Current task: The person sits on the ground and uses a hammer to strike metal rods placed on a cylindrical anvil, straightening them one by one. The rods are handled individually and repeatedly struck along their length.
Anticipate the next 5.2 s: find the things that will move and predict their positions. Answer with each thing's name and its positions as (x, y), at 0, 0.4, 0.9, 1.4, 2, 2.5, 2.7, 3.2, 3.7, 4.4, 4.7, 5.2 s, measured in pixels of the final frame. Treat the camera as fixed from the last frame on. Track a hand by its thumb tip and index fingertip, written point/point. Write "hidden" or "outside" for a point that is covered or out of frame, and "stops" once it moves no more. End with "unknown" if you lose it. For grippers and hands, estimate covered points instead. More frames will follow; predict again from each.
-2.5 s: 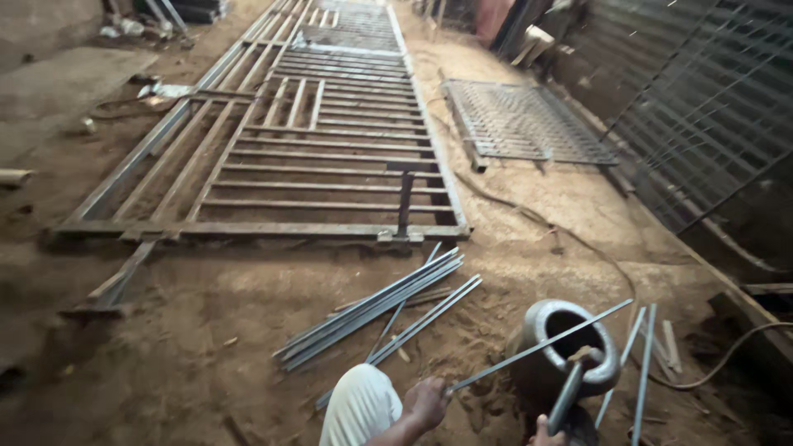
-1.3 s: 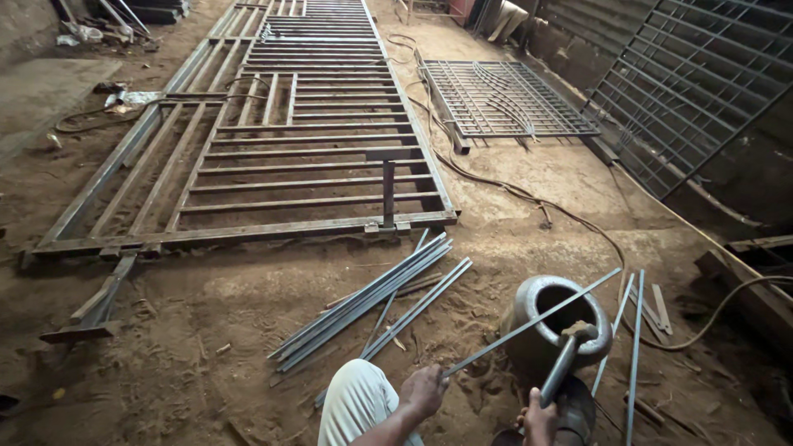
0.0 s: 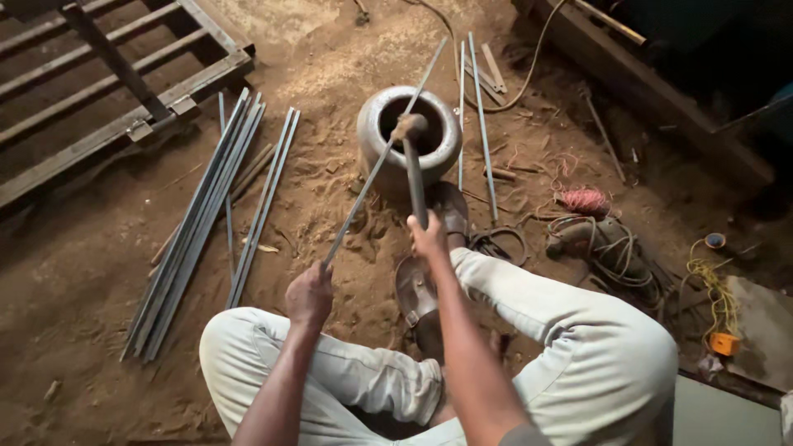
thin square metal rod: (383, 154) (384, 156) (390, 146) (424, 194) (415, 212) (421, 217) (423, 212) (428, 205) (405, 174) (433, 227) (440, 237) (396, 251)
metal-handled hammer: (414, 173) (423, 189) (435, 184) (432, 184) (427, 190) (431, 190) (430, 188) (433, 180) (429, 184) (432, 178) (429, 179) (417, 174)
left hand: (330, 265)/(323, 269) (339, 269)/(346, 278) (342, 264)/(351, 276) (435, 298)/(444, 313) (414, 332)/(428, 348) (414, 325)/(452, 333) (416, 320)/(456, 326) (426, 308)/(465, 315) (394, 281)/(418, 288) (433, 357)/(469, 365) (430, 361)/(464, 370) (422, 343)/(433, 349)
right hand: (408, 214)/(413, 215) (410, 224)/(418, 222) (421, 219)/(422, 220) (414, 222)/(418, 224) (414, 226)/(419, 225) (412, 227)/(417, 224) (413, 224)/(418, 224) (415, 226)/(418, 228) (414, 224)/(416, 227) (414, 225)/(415, 230) (406, 221)/(408, 226) (396, 193)/(384, 205)

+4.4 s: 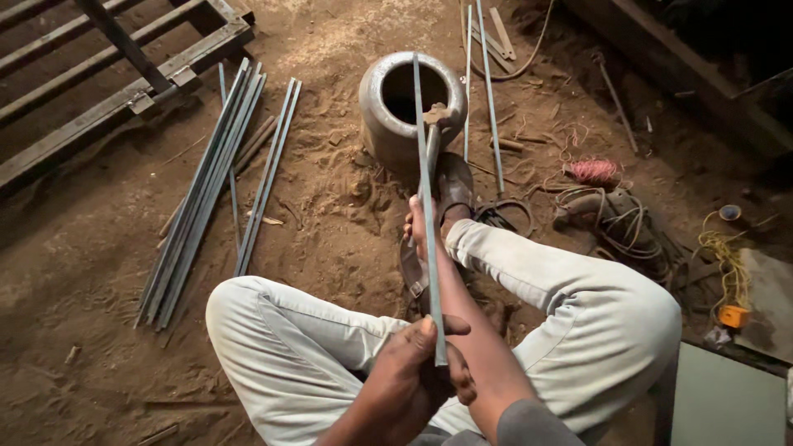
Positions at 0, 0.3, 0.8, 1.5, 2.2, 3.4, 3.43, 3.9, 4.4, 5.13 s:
thin square metal rod: (426, 192) (434, 203) (392, 221) (386, 214) (380, 206) (399, 176) (398, 174) (408, 154) (418, 154) (405, 155)
metal-handled hammer: (434, 151) (430, 153) (417, 146) (375, 165) (406, 172) (413, 171) stops
left hand: (423, 320)/(459, 329) (420, 325)/(455, 335) (418, 313)/(429, 320) (373, 349)/(381, 355) (368, 325)/(386, 337) (401, 259)/(426, 269) (401, 256)/(426, 266) (426, 209)/(454, 226) (438, 204)/(456, 226) (409, 225)/(432, 236)
right hand: (414, 199)/(416, 205) (406, 196)/(408, 200) (395, 165)/(383, 177) (394, 211)/(387, 217) (394, 200)/(390, 201) (403, 196)/(404, 200) stops

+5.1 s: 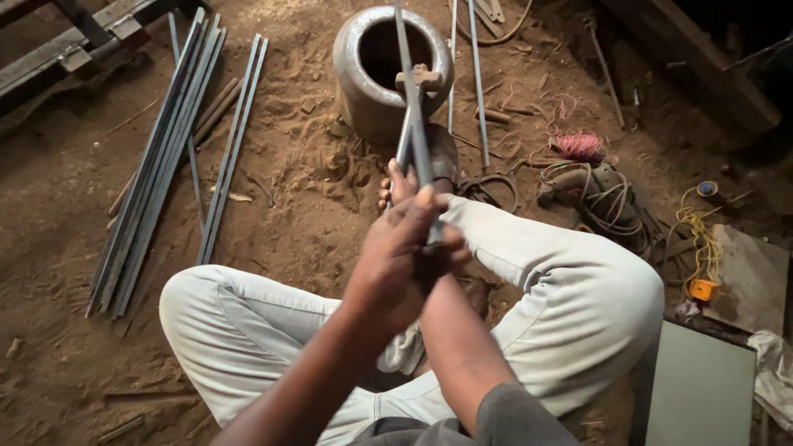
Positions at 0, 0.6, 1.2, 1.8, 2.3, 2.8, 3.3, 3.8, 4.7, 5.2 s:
thin square metal rod: (414, 114) (370, 115) (301, 106) (313, 119) (326, 114) (330, 110) (317, 85) (326, 84) (297, 118) (293, 122)
metal-handled hammer: (405, 134) (412, 130) (409, 129) (450, 55) (433, 67) (403, 79) (385, 122) (386, 134) (398, 105) (401, 68)
left hand: (419, 197)/(443, 209) (342, 235)/(349, 246) (194, 226)/(193, 223) (194, 224)/(197, 217) (208, 212)/(210, 207) (210, 209)/(211, 201) (237, 201)/(239, 199) (257, 179)/(245, 191) (194, 209)/(184, 214) (191, 211)/(180, 220)
right hand: (392, 162)/(393, 172) (396, 163)/(396, 168) (394, 164)/(395, 168) (416, 108)/(426, 100) (412, 111)/(419, 120) (396, 118)/(403, 120) (378, 152)/(381, 164) (373, 156)/(381, 163) (390, 129)/(384, 143) (397, 106)/(403, 116)

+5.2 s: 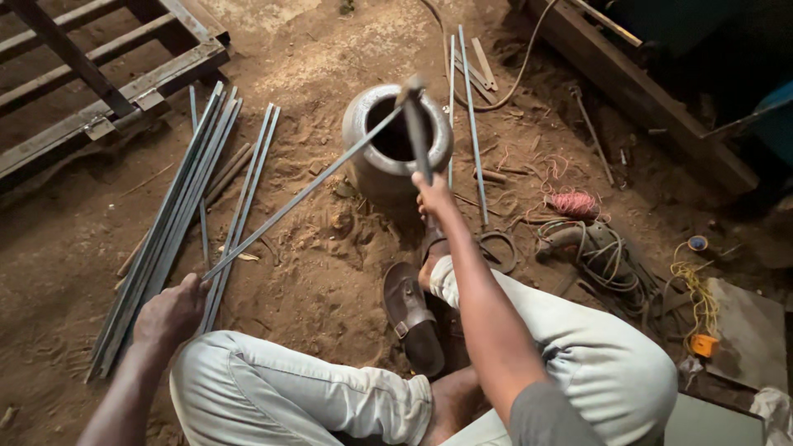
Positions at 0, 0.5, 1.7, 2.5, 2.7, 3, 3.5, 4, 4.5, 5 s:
thin square metal rod: (310, 188) (358, 157) (426, 208) (438, 208) (403, 175) (370, 164) (368, 163) (379, 170) (397, 157) (399, 103)
metal-handled hammer: (418, 139) (485, 94) (431, 195) (433, 191) (429, 198) (433, 188) (419, 148) (430, 197) (437, 195) (450, 118)
left hand: (205, 284)/(193, 291) (268, 244)/(257, 250) (427, 302)/(440, 307) (447, 277)/(454, 286) (376, 290)/(377, 294) (297, 266)/(288, 274) (293, 266)/(285, 275) (345, 279)/(338, 295) (388, 247)/(388, 259) (358, 210)/(354, 209)
right hand: (414, 174)/(419, 183) (459, 151)/(450, 155) (431, 221)/(417, 237) (433, 232)/(413, 234) (431, 222)/(411, 228) (433, 208)/(416, 216) (410, 181)/(428, 172) (418, 228)/(431, 226) (428, 221)/(417, 232) (432, 165)/(431, 179)

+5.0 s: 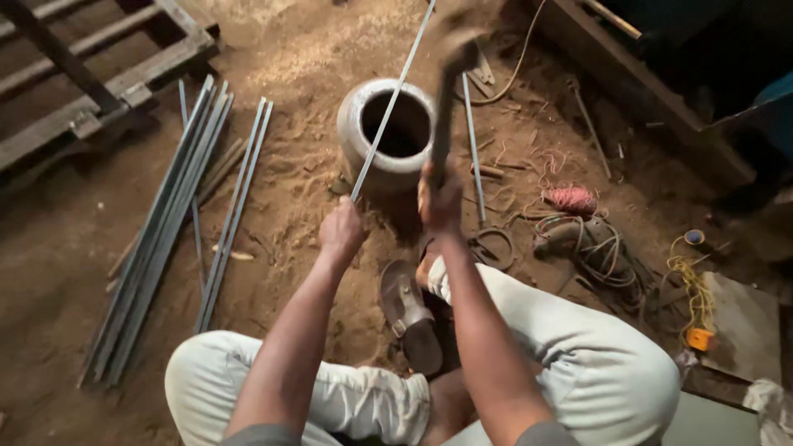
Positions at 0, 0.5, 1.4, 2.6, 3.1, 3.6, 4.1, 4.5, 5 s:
thin square metal rod: (392, 102) (389, 131) (356, 160) (429, 217) (450, 265) (458, 275) (464, 281) (469, 279) (463, 273)
metal-handled hammer: (444, 118) (416, 187) (447, 135) (430, 188) (431, 187) (428, 209) (429, 213) (430, 209) (427, 206)
left hand: (351, 213)/(347, 211) (336, 247)/(334, 248) (296, 275)/(291, 277) (452, 284)/(469, 282) (468, 343)/(506, 340) (472, 348)/(508, 325) (482, 350)/(490, 349) (477, 348)/(494, 356) (473, 336)/(518, 329)
right hand: (425, 167)/(425, 181) (406, 227)/(407, 239) (431, 169)/(430, 182) (419, 231)/(423, 238) (419, 232)/(425, 231) (438, 259)/(420, 249) (432, 260)/(421, 247) (429, 250)/(419, 247) (423, 238)/(418, 247)

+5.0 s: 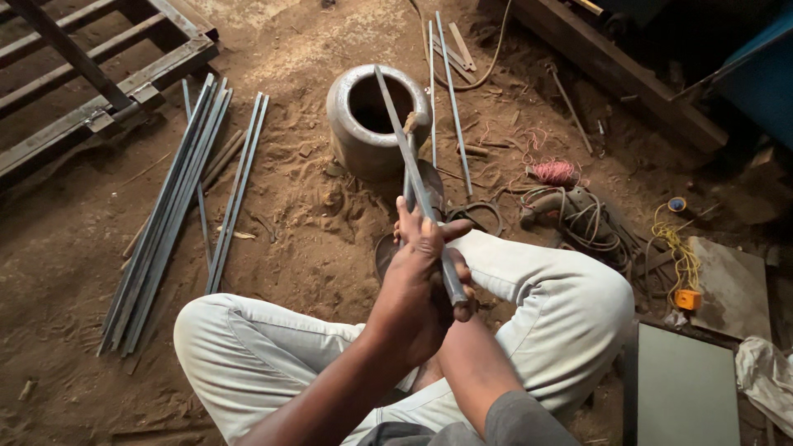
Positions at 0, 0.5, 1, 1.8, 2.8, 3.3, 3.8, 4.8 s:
thin square metal rod: (415, 177) (411, 174) (409, 175) (405, 177) (414, 176) (413, 175) (413, 179) (284, 176)
left hand: (423, 224)/(466, 227) (425, 229)/(469, 226) (419, 222)/(472, 218) (420, 216)/(483, 217) (430, 222)/(480, 236) (419, 218)/(480, 238) (445, 240)/(477, 245) (198, 273)/(189, 284)
right hand: (405, 202)/(402, 214) (400, 197)/(412, 197) (399, 200)/(404, 208) (398, 201)/(396, 221) (398, 198)/(396, 227) (397, 199)/(396, 219) (396, 199)/(401, 209) (403, 177)/(391, 191)

